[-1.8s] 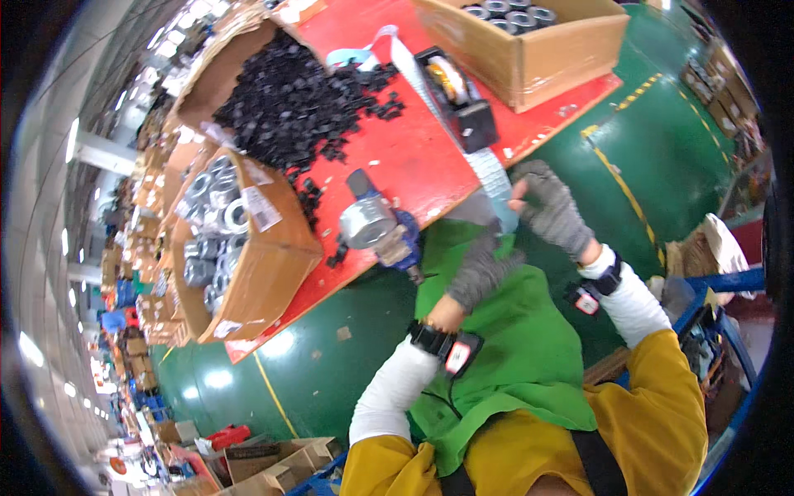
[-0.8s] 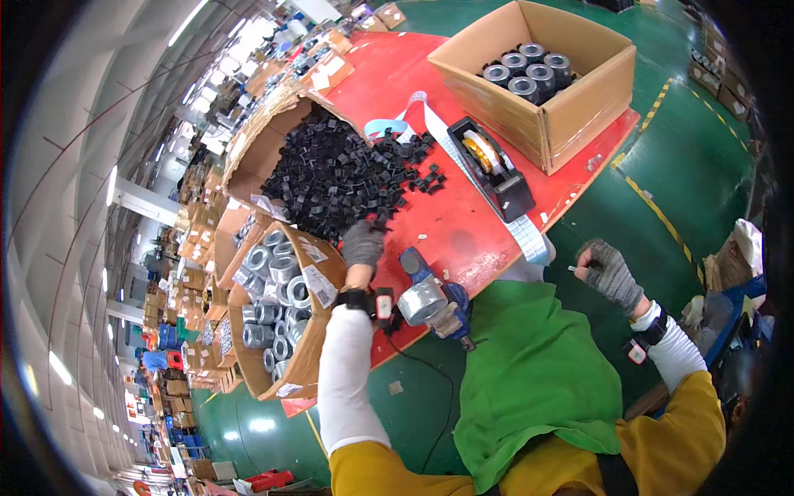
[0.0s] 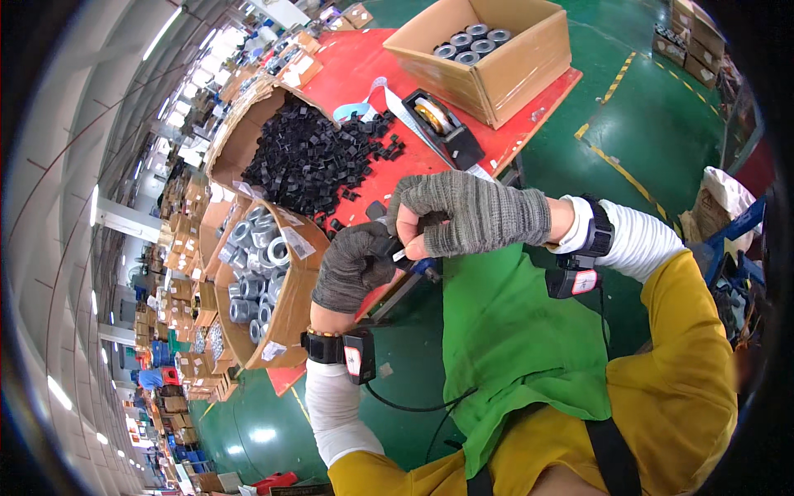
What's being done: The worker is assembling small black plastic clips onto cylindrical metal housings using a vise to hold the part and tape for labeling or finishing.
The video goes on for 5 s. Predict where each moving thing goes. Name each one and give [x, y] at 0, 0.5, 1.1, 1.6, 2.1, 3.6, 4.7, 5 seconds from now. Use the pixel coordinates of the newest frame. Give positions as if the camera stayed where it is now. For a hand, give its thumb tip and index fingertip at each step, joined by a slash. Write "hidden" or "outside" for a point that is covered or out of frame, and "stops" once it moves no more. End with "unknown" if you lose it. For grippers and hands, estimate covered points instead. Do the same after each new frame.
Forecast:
black plastic clip: [395, 252] [400, 246] [413, 258] [382, 244] [379, 226] stops
strip of clear tape: hidden hidden hidden hidden hidden [521, 204] [532, 203] [505, 226]
left hand: [391, 251]/[394, 247] [403, 248]/[407, 246] [411, 258]/[415, 259] [371, 258]/[375, 247] [357, 241]/[361, 236] [442, 136]/[479, 145] [482, 136]/[490, 139] [352, 206]/[374, 182]
right hand: [415, 254]/[415, 241] [426, 254]/[430, 241] [430, 268]/[423, 231] [401, 241]/[400, 229] [379, 201]/[389, 206] [546, 226]/[557, 222] [559, 245]/[569, 235] [500, 294]/[507, 277]

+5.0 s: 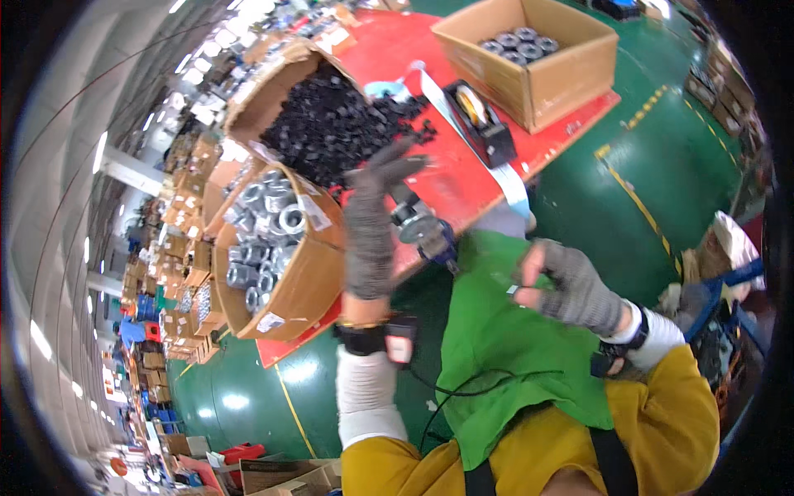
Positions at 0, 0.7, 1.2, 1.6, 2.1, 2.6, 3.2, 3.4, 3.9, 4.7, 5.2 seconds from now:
cylindrical metal housing: [416, 226] [416, 226] [416, 226] [416, 226] [416, 226] [416, 226] [416, 226] [416, 226] [416, 226] [416, 226] [440, 186]
strip of clear tape: [532, 230] [456, 270] [455, 261] [461, 269] [452, 264] hidden hidden hidden hidden hidden hidden
left hand: [397, 181]/[420, 161] [371, 212]/[399, 208] [390, 208]/[393, 190] [438, 287]/[440, 279] [468, 283]/[468, 289] [457, 278]/[459, 284] [387, 222]/[399, 226] [393, 201]/[405, 202] [386, 183]/[387, 180] [413, 221]/[410, 198] [418, 217]/[403, 199]
right hand: [525, 296]/[534, 281] [484, 303]/[492, 291] [487, 296]/[493, 287] [485, 291]/[490, 282] [482, 253]/[474, 232] [443, 245]/[439, 189] [446, 225]/[437, 189] [445, 225]/[431, 189] [444, 174]/[438, 178] [442, 236]/[429, 225] [456, 293]/[453, 275]

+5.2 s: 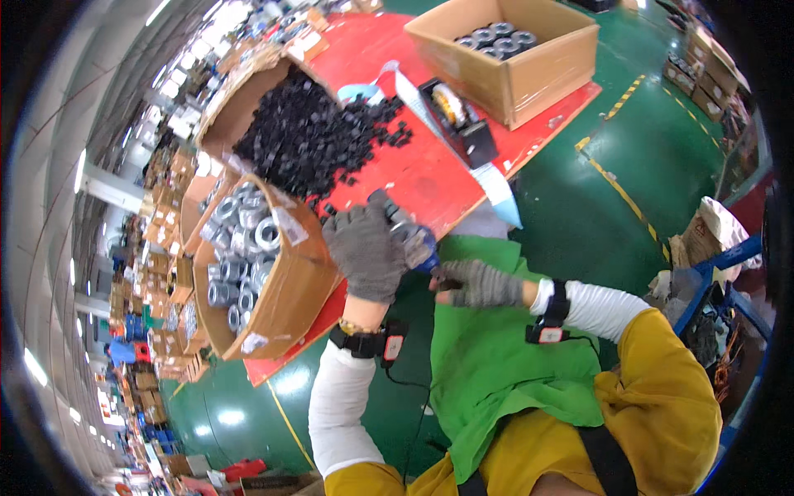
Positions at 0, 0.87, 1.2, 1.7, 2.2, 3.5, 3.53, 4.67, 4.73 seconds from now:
cylindrical metal housing: [420, 195] [465, 114] [518, 14] [510, 92] hidden hidden hidden hidden hidden
left hand: [397, 228]/[380, 210] [427, 167]/[380, 101] [253, 271]/[235, 257] [250, 296]/[250, 295] [253, 286]/[246, 280] [263, 211]/[253, 213] [269, 211]/[258, 211] [384, 254]/[363, 229] [385, 253]/[365, 228]
right hand: [443, 303]/[437, 285] [472, 129]/[451, 95] [514, 10]/[523, 28] [515, 88]/[517, 90] [515, 80]/[514, 82] [584, 143]/[574, 130] [586, 146]/[577, 134] [404, 245]/[386, 206] [405, 244]/[389, 206]

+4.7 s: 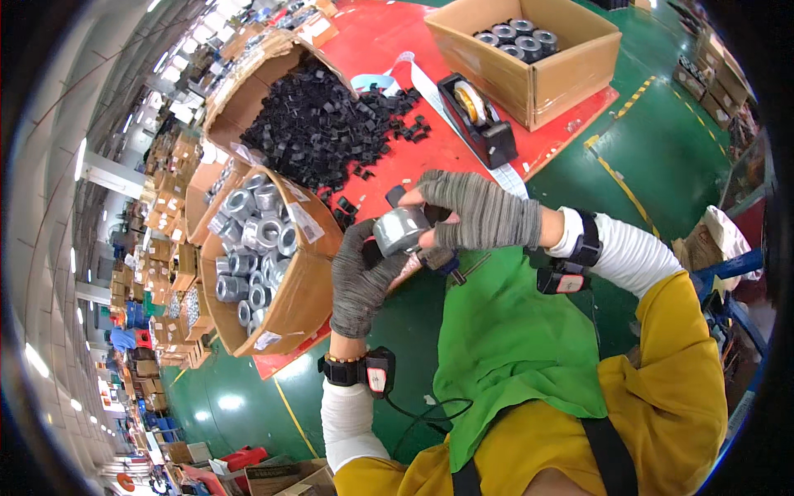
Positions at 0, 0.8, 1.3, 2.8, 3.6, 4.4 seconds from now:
metal vise handle: [474, 267] [466, 277] [456, 276] [458, 279] hidden hidden
left hand: [404, 252]/[383, 225] [417, 250]/[397, 226] [397, 254]/[371, 230] [390, 240]/[379, 223] [517, 241]/[516, 229] [461, 147]/[497, 143]
right hand: [428, 246]/[411, 205] [483, 296]/[477, 263] [472, 303]/[463, 268] [541, 276]/[538, 269] [531, 171]/[529, 159] [533, 172]/[542, 167]

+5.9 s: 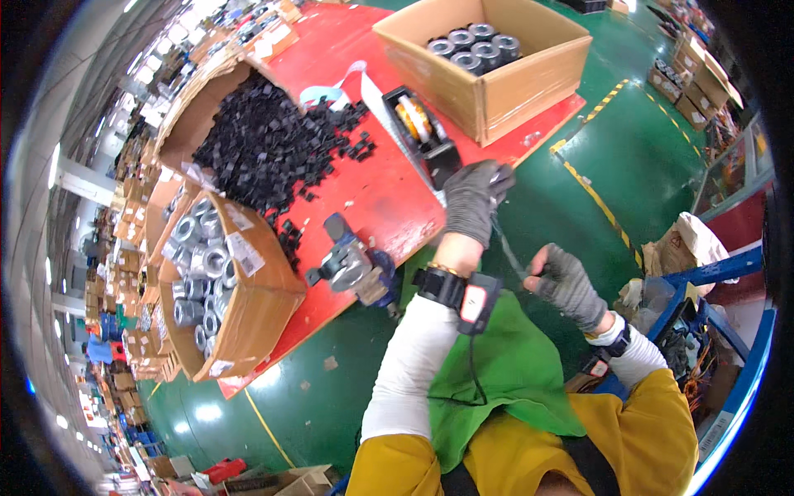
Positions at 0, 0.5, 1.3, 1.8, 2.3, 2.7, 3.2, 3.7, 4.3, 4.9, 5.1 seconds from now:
strip of clear tape: [507, 248] [380, 314] [397, 315] [401, 307] [398, 294] hidden hidden hidden hidden hidden hidden
left hand: [484, 164]/[491, 166] [249, 250]/[323, 220] [299, 241]/[337, 218] [394, 334]/[398, 320] [421, 315]/[424, 319] [420, 315]/[425, 320] [368, 319]/[375, 318] [345, 256]/[352, 238] [329, 234]/[328, 219] [302, 222]/[305, 208] [295, 240]/[301, 226]
right hand: [529, 283]/[538, 272] [448, 375]/[446, 358] [434, 349]/[436, 337] [432, 333]/[436, 325] [439, 305]/[445, 296] [379, 285]/[374, 281] [375, 286]/[347, 273] [385, 286]/[358, 288] [356, 208]/[359, 211] [336, 252]/[343, 244] [333, 264]/[331, 251]

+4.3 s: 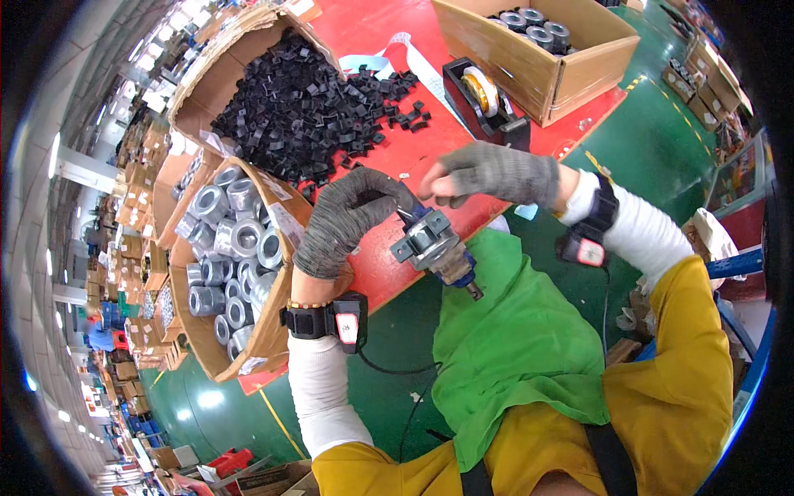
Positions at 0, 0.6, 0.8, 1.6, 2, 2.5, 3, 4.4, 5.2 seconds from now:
cylindrical metal housing: [432, 242] [432, 242] [432, 242] [427, 246] [417, 239] [465, 258] [604, 30] hidden hidden
black plastic clip: [421, 236] [421, 236] [421, 236] hidden hidden [437, 252] hidden hidden hidden
metal vise handle: hidden hidden hidden hidden [474, 281] [482, 282] [491, 283] stops
left hand: [397, 208]/[395, 191] [359, 196]/[360, 180] [354, 215]/[358, 199] [429, 248]/[414, 219] [412, 240]/[401, 218] [453, 228]/[407, 204] [371, 292]/[353, 272] [387, 300]/[375, 282] [237, 210]/[224, 192]
right hand: [438, 178]/[428, 185] [401, 230]/[405, 221] [411, 242]/[408, 227] [479, 287]/[474, 272] [479, 304]/[471, 265] [480, 303]/[474, 220] [603, 34]/[596, 27] [580, 63]/[576, 56] [558, 50]/[573, 64]

